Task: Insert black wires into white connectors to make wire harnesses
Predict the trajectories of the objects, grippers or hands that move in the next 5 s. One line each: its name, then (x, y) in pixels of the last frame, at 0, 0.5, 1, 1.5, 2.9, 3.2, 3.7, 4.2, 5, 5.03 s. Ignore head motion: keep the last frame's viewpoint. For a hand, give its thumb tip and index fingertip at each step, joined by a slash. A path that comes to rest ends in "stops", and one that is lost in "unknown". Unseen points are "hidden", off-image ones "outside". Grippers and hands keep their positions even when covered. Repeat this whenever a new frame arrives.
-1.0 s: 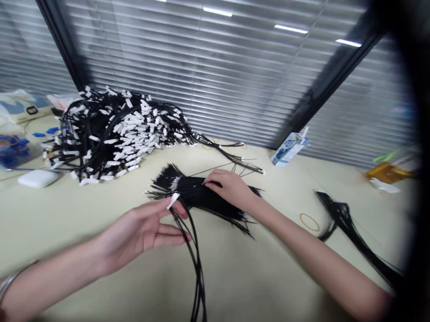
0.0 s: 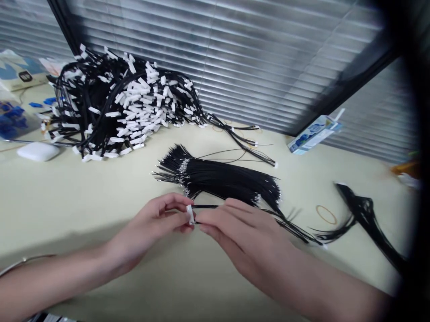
white connector with black wires: (191, 215) (191, 229) (190, 246) (189, 246) (190, 246) (190, 242) (189, 234) stops
single black wire: (200, 223) (208, 222) (203, 236) (201, 237) (194, 237) (196, 235) (206, 226) (206, 224) (207, 230) (207, 230)
left hand: (194, 212)/(195, 206) (191, 228)/(192, 218) (190, 243)/(193, 228) (190, 245)/(193, 230) (191, 243)/(186, 230) (192, 241)/(186, 230) (190, 231)/(188, 222) (190, 231)/(188, 222) stops
right hand: (219, 228)/(202, 228) (218, 222)/(214, 229) (219, 244)/(204, 249) (222, 253)/(202, 250) (224, 255)/(205, 244) (217, 243)/(203, 240) (220, 234)/(210, 235) (217, 223)/(214, 227) (216, 238)/(213, 233) (216, 236)/(213, 233)

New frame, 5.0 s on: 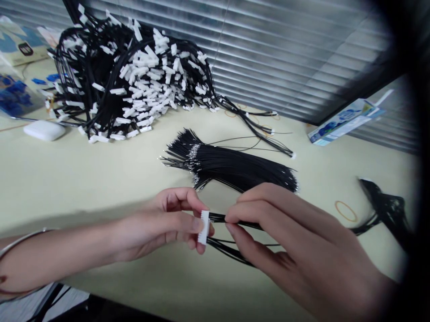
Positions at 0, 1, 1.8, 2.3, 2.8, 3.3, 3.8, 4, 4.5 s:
white connector with black wires: (204, 227) (202, 218) (201, 220) (202, 221) (201, 220) (202, 225) (201, 224) (200, 220) (200, 225)
single black wire: (224, 222) (214, 212) (214, 213) (215, 215) (214, 215) (209, 220) (216, 214) (213, 215) (209, 221)
right hand: (237, 230)/(232, 225) (241, 241)/(222, 225) (224, 231)/(218, 209) (226, 229)/(220, 213) (229, 235)/(220, 217) (232, 246)/(222, 228) (237, 235)/(225, 218) (241, 240)/(223, 222) (230, 236)/(218, 216)

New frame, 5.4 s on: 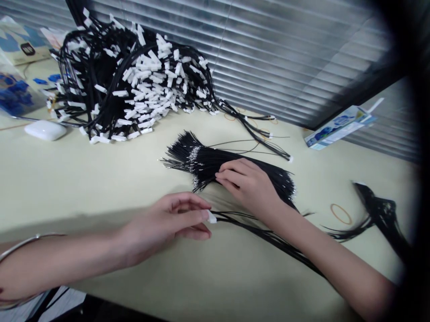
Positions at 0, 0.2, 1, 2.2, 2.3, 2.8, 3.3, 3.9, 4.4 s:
white connector with black wires: (211, 217) (212, 220) (203, 221) (203, 222) (204, 221) (202, 222) (203, 222) (203, 222) (202, 227)
single black wire: hidden (218, 178) (222, 179) (223, 220) (221, 219) (220, 216) (220, 215) (221, 215) (222, 220)
left hand: (212, 212)/(210, 210) (215, 215)/(209, 213) (209, 223)/(207, 210) (205, 224)/(207, 207) (204, 224)/(206, 208) (203, 224)/(207, 208) (204, 222)/(205, 199) (204, 224)/(203, 202) (202, 230)/(205, 206)
right hand: (223, 178)/(221, 179) (223, 179)/(219, 179) (228, 183)/(218, 179) (244, 242)/(237, 240) (243, 243)/(237, 239) (244, 227)/(224, 220) (239, 223)/(225, 216) (239, 226)/(230, 230) (235, 228)/(227, 229)

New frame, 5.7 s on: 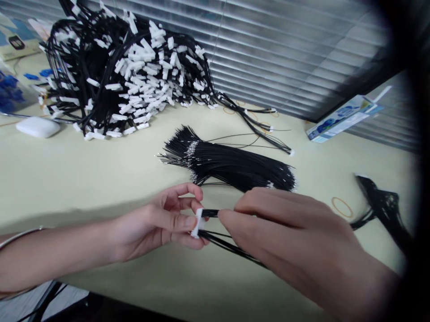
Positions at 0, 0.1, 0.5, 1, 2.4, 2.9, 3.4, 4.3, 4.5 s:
white connector with black wires: (198, 223) (198, 222) (197, 224) (196, 226) (194, 224) (194, 212) (197, 217) stops
single black wire: (218, 216) (217, 216) (210, 217) (206, 220) (208, 220) (212, 217) stops
left hand: (196, 226)/(201, 200) (197, 226)/(201, 201) (199, 227)/(201, 204) (198, 229)/(200, 208) (194, 229)/(198, 207) (195, 217)/(195, 198) stops
right hand: (230, 237)/(229, 231) (232, 233)/(227, 230) (227, 230)/(217, 227) (222, 234)/(209, 225) (233, 234)/(213, 226) unknown

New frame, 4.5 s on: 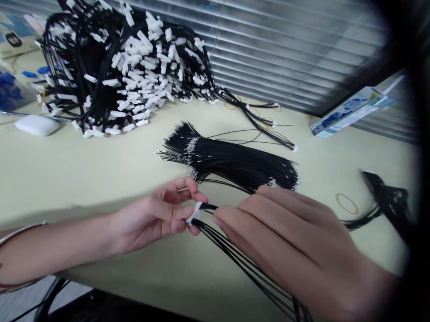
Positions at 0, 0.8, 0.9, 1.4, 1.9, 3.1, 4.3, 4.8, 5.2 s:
white connector with black wires: (195, 213) (203, 233) (204, 238) (202, 239) (198, 224) (196, 221) (199, 237) (195, 211) (194, 211)
single black wire: hidden hidden (209, 180) (218, 174) (217, 241) (205, 220) hidden hidden hidden
single black wire: hidden hidden hidden hidden hidden hidden (220, 187) (217, 209) (218, 207)
left hand: (193, 213)/(196, 191) (204, 238)/(202, 217) (207, 240)/(205, 220) (209, 240)/(209, 231) (200, 228)/(201, 209) (196, 221)/(196, 199) (206, 242)/(210, 224) (196, 214)/(198, 197) (195, 216)/(196, 197)
right hand: (234, 231)/(233, 229) (219, 188)/(219, 199) (215, 182)/(212, 184) (225, 178)/(223, 178) (242, 250)/(227, 251) (234, 239)/(214, 227) (228, 193)/(222, 190) (237, 215)/(222, 211) (237, 216)/(224, 212)

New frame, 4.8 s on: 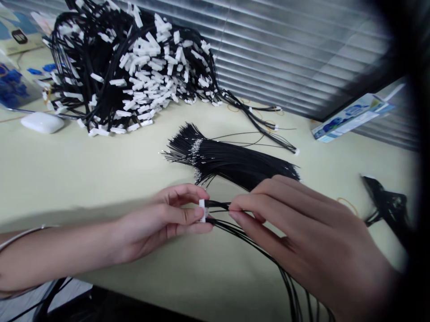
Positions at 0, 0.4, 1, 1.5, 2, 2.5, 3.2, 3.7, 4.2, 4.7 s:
white connector with black wires: (203, 211) (203, 211) (202, 212) (202, 211) (202, 211) (202, 218) (204, 229) (203, 222) (202, 212) (201, 213)
single black wire: (227, 210) (227, 208) (227, 208) (226, 207) (225, 209) (212, 216) hidden hidden hidden hidden
single black wire: hidden hidden hidden hidden hidden hidden (210, 187) (218, 177) (227, 214) (220, 216)
left hand: (204, 215)/(206, 197) (204, 216)/(204, 198) (204, 215)/(205, 199) (204, 215)/(205, 199) (205, 213)/(204, 198) (206, 220)/(206, 206) (211, 231)/(210, 219) (208, 224)/(207, 212) (203, 218)/(205, 201) (203, 218)/(203, 200)
right hand: (247, 216)/(232, 212) (246, 217)/(234, 213) (252, 214)/(235, 216) (250, 212)/(234, 211) (251, 214)/(230, 211) (236, 233)/(217, 224) (221, 186)/(213, 185) (227, 178)/(223, 177) (258, 241)/(225, 226) (241, 228)/(222, 226)

